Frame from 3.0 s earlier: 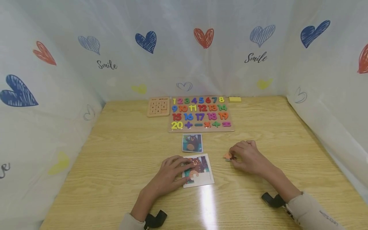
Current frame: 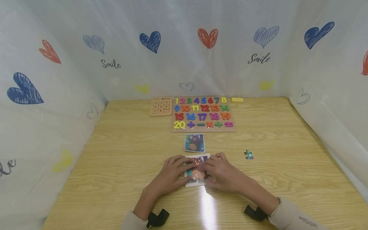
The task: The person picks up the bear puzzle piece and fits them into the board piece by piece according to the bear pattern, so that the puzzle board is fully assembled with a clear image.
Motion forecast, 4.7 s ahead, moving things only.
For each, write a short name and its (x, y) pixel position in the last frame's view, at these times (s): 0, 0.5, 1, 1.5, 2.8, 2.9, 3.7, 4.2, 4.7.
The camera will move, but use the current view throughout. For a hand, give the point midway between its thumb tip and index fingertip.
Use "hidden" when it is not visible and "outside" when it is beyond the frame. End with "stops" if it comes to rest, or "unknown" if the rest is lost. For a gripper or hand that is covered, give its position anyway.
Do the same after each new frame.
right hand: (202, 178) (199, 178) (198, 181) (199, 181) (237, 156) (239, 156) (248, 156) (248, 157) (244, 158)

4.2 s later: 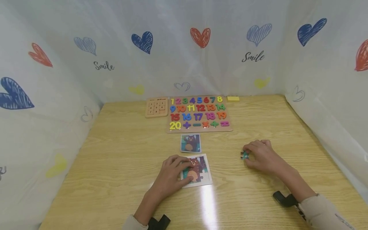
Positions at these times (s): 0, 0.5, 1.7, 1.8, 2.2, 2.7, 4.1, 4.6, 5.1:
teal bear puzzle piece: (244, 155) (239, 156) (221, 165) (219, 166) (215, 169) (211, 172) (205, 173) (205, 174) (203, 176)
right hand: (244, 156) (240, 157) (220, 168) (219, 169) (214, 172) (210, 174) (204, 175) (205, 177) (204, 180)

